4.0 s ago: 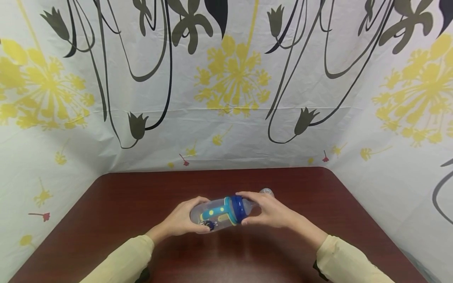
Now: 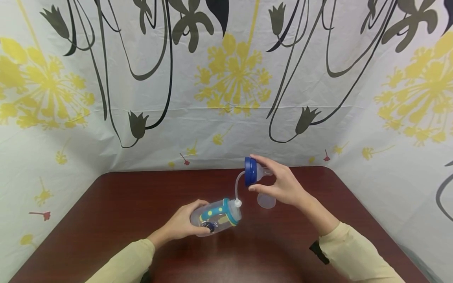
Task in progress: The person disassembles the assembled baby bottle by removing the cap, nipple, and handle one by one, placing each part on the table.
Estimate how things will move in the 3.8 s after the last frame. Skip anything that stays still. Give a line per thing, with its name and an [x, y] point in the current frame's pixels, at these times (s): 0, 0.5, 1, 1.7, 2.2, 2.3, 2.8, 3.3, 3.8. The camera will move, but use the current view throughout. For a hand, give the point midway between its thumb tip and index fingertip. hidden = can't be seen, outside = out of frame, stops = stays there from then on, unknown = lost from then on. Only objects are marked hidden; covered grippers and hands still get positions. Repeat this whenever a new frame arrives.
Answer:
blue nipple collar with straw: [253, 171] [259, 166] [266, 166] [281, 171] [290, 178] [291, 179] [294, 185] [294, 193] [302, 198]
right hand: [256, 174] [262, 169] [269, 168] [284, 173] [293, 179] [295, 180] [298, 186] [298, 193] [305, 198]

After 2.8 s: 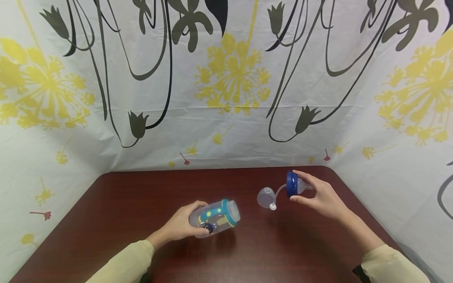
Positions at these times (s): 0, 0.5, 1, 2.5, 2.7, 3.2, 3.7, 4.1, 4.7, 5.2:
blue nipple collar with straw: [294, 185] [293, 192] [301, 198] [311, 211] stops
right hand: [297, 185] [297, 193] [305, 197] [313, 211] [312, 212] [311, 210] [311, 210] [303, 198] [275, 197] [252, 217]

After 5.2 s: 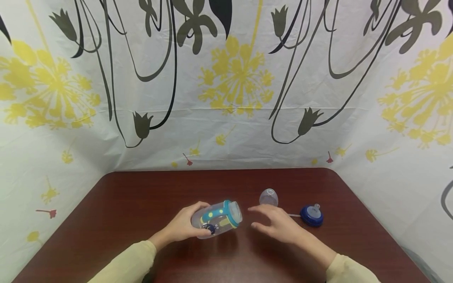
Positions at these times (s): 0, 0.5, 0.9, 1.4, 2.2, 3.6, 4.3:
teal and yellow bottle handle: [229, 214] [230, 215] [231, 215] [231, 215] [231, 216] [235, 213] [239, 211]
right hand: [254, 218] [244, 221] [241, 222] [239, 221] [241, 220] [244, 218] [249, 216]

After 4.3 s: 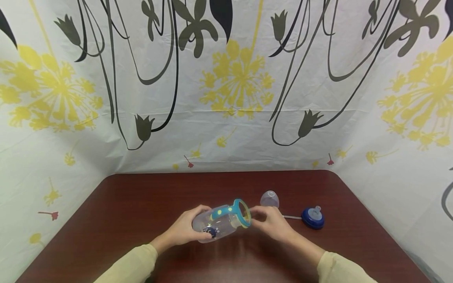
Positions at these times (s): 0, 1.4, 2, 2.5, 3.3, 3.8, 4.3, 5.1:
teal and yellow bottle handle: [240, 213] [250, 208] [255, 205] [258, 201] [261, 192] [259, 186] [252, 180] [239, 175]
right hand: [250, 218] [260, 213] [267, 210] [272, 207] [274, 200] [272, 194] [264, 189] [251, 186]

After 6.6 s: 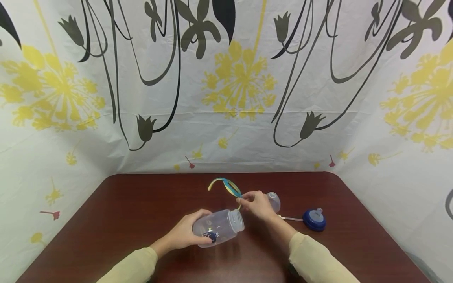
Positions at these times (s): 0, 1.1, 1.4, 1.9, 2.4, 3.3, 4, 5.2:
clear baby bottle body: [218, 227] [219, 227] [219, 227] [219, 227] [219, 228] [221, 226] [221, 215] [216, 212]
teal and yellow bottle handle: [231, 188] [233, 195] [234, 196] stops
left hand: [217, 228] [218, 228] [218, 228] [218, 228] [217, 228] [219, 227] [218, 217] [218, 214]
right hand: [242, 201] [244, 206] [244, 207] [245, 208] [246, 208] [252, 199] [267, 187] [266, 197]

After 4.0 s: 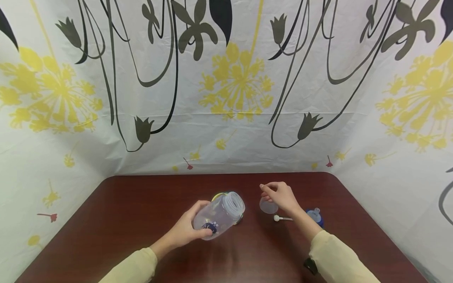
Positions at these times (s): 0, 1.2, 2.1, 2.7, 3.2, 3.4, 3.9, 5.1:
clear baby bottle body: [219, 216] [213, 213] [213, 219] [216, 229] [219, 234] [219, 235] [220, 235] hidden
left hand: [216, 218] [216, 215] [217, 223] [222, 233] [224, 235] stops
right hand: [265, 188] [263, 198] [260, 208] [258, 214] [256, 212] [256, 211] [256, 207] unknown

